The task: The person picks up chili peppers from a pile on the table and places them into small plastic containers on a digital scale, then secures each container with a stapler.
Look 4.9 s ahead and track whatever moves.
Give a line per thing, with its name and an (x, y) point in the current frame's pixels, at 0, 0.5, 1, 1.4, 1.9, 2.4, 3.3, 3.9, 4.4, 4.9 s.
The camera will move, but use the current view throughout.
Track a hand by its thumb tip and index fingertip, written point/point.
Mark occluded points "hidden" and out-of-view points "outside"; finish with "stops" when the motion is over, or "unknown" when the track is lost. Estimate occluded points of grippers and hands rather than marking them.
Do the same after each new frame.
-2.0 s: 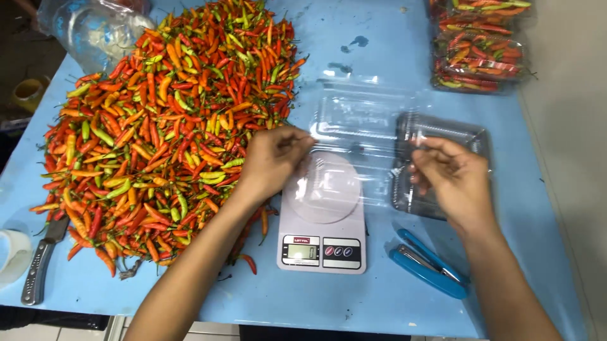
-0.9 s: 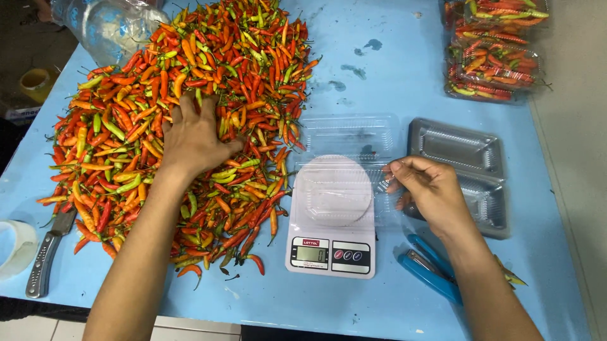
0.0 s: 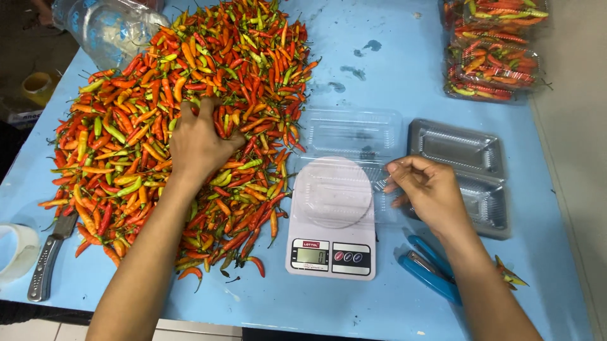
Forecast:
clear plastic clamshell container: (347, 168) (343, 164) (343, 164) (342, 165) (343, 163) (340, 165) (336, 173) stops
large handful of chili peppers: (207, 114) (210, 111) (192, 97) (225, 97) (356, 173) (339, 190) (342, 198) (337, 196) stops
light green chili pepper: hidden hidden hidden hidden hidden (360, 150) (352, 144) (347, 140) (343, 128) (367, 193)
left hand: (242, 138)/(216, 106) (231, 133)/(219, 106) (211, 120)/(194, 93) (241, 126)/(238, 94) (360, 194)/(377, 163) (329, 214)/(355, 195) (334, 222)/(375, 178) (321, 211)/(326, 173) (312, 186)/(330, 171) (316, 200)/(317, 193)
right hand: (390, 167)/(387, 172) (381, 168)/(381, 166) (381, 168)/(382, 165) (380, 169)/(379, 168) (383, 166)/(384, 162) (382, 167)/(380, 167) (380, 169)/(379, 168) (363, 145)/(361, 140) (358, 141)/(357, 137) (382, 212)/(377, 201)

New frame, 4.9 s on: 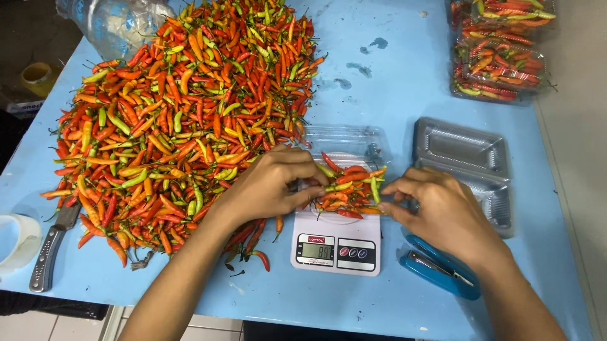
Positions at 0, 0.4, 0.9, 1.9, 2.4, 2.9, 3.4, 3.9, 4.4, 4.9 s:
small handful of chili peppers: hidden hidden hidden hidden hidden hidden hidden (166, 85) (179, 84) (182, 90)
left hand: (325, 195)/(325, 188) (329, 198)/(345, 177) (321, 185)/(336, 155) (323, 197)/(325, 189) (315, 190)/(318, 183) (188, 99)/(154, 50) (198, 106)/(172, 72) (168, 102)/(174, 77) (168, 88)/(185, 64) (165, 100)/(189, 98)
right hand: (389, 209)/(385, 198) (357, 185)/(348, 166) (338, 187)/(333, 166) (370, 179)/(363, 172) (371, 182)/(360, 174) (394, 187)/(387, 172) (392, 186)/(385, 172) (391, 185)/(385, 173) stops

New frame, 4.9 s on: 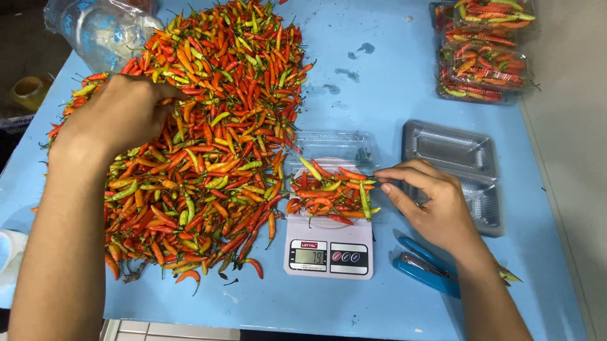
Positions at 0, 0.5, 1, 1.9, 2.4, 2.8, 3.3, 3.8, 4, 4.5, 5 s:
small handful of chili peppers: (171, 99) (244, 136) (341, 179) (329, 184) (329, 184) hidden hidden hidden hidden hidden hidden
small handful of chili peppers: hidden hidden hidden hidden hidden hidden hidden (207, 139) (199, 134) (226, 118) (363, 183)
left hand: (154, 110)/(179, 107) (249, 134)/(269, 124) (343, 181)/(368, 172) (305, 157)/(297, 171) (272, 157)/(252, 180) (199, 147)/(174, 117) (253, 172)/(244, 139) (218, 150)/(214, 126) (198, 136)/(197, 115) (229, 121)/(216, 111) (372, 181)/(370, 165)
right hand: (384, 186)/(378, 174) (384, 184)/(376, 173) (393, 172)/(387, 164) (402, 169)/(394, 164) (403, 167)/(394, 163) (404, 171)/(396, 167) (402, 173)/(394, 167) (401, 170)/(393, 166) stops

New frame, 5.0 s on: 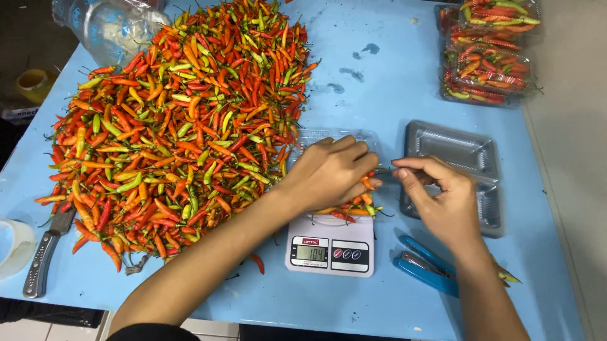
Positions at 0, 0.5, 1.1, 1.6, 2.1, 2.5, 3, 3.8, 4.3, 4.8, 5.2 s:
small handful of chili peppers: (363, 184) (356, 187) (335, 178) (335, 178) hidden hidden hidden hidden hidden hidden hidden
bunch of red and green chili peppers: hidden hidden (331, 168) (331, 168) (331, 164) (326, 160) (254, 133) (218, 127) hidden hidden hidden
small yellow chili pepper: hidden hidden (352, 139) (352, 139) (352, 139) (352, 139) (352, 139) (352, 139) (349, 142) (354, 148) (358, 153)
left hand: (373, 182)/(371, 166) (373, 216)/(370, 160) (276, 129)/(284, 129) (319, 185)/(318, 144) (321, 191)/(327, 153) (319, 167)/(330, 144) (253, 145)/(263, 116) (213, 145)/(216, 127) (284, 170)/(251, 179) (315, 144)/(316, 135) (313, 144)/(315, 135)
right hand: (401, 170)/(395, 164) (385, 182)/(377, 175) (415, 165)/(406, 158) (357, 176)/(346, 152) (338, 177)/(334, 152) (338, 172)/(334, 149) (270, 147)/(266, 130) (223, 133)/(219, 110) (349, 144)/(357, 157) (350, 142)/(355, 142) (363, 164)/(364, 165)

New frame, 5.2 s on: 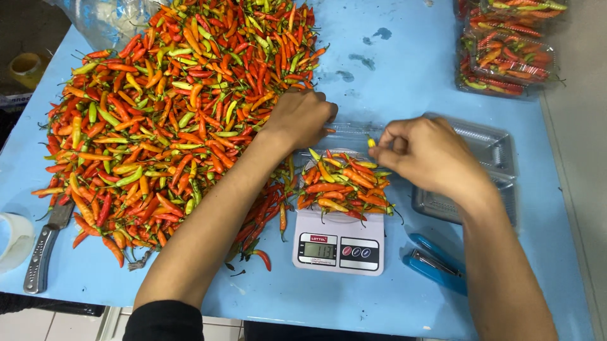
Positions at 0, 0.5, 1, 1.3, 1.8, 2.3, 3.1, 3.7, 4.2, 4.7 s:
small yellow chili pepper: (372, 143) (381, 174) hidden hidden hidden hidden hidden hidden hidden hidden
small orange chili pepper: (329, 131) (329, 131) (329, 131) (329, 131) (329, 131) (329, 131) (335, 137) (343, 149) hidden hidden
left hand: (323, 132)/(325, 122) (309, 127)/(325, 125) (322, 137)/(328, 132) (319, 137)/(321, 134) (332, 133)/(332, 130) (327, 122)/(331, 116) (325, 133)/(323, 134) (328, 143)/(334, 144) (341, 181)/(343, 153) (343, 185)/(353, 158)
right hand: (378, 156)/(379, 156) (387, 164)/(392, 166) (373, 159)/(366, 150) (371, 157)/(367, 140) (374, 143)/(370, 128) (386, 147)/(385, 142) (407, 191)/(402, 186) (393, 175)/(387, 164) (364, 184)/(352, 169) (373, 161)/(356, 155)

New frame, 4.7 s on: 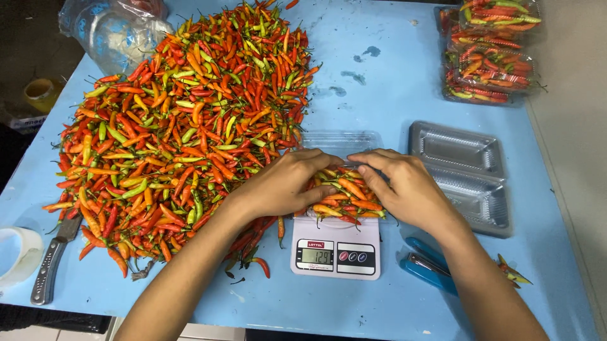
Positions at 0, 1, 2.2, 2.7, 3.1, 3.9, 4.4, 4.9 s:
clear plastic clamshell container: (340, 173) (340, 173) (340, 173) (343, 172) (343, 191) stops
left hand: (335, 190)/(343, 164) (278, 206)/(281, 207) (283, 160)/(274, 143) (282, 138)/(279, 121) (336, 227)/(328, 193) (352, 215)/(355, 182) (345, 218)/(361, 185) (346, 216)/(360, 185)
right hand: (363, 167)/(347, 162) (459, 171)/(444, 172) (409, 158)/(405, 143) (428, 129)/(407, 123) (395, 184)/(389, 176) (379, 221)/(377, 182) (401, 222)/(397, 216) (395, 218)/(392, 209)

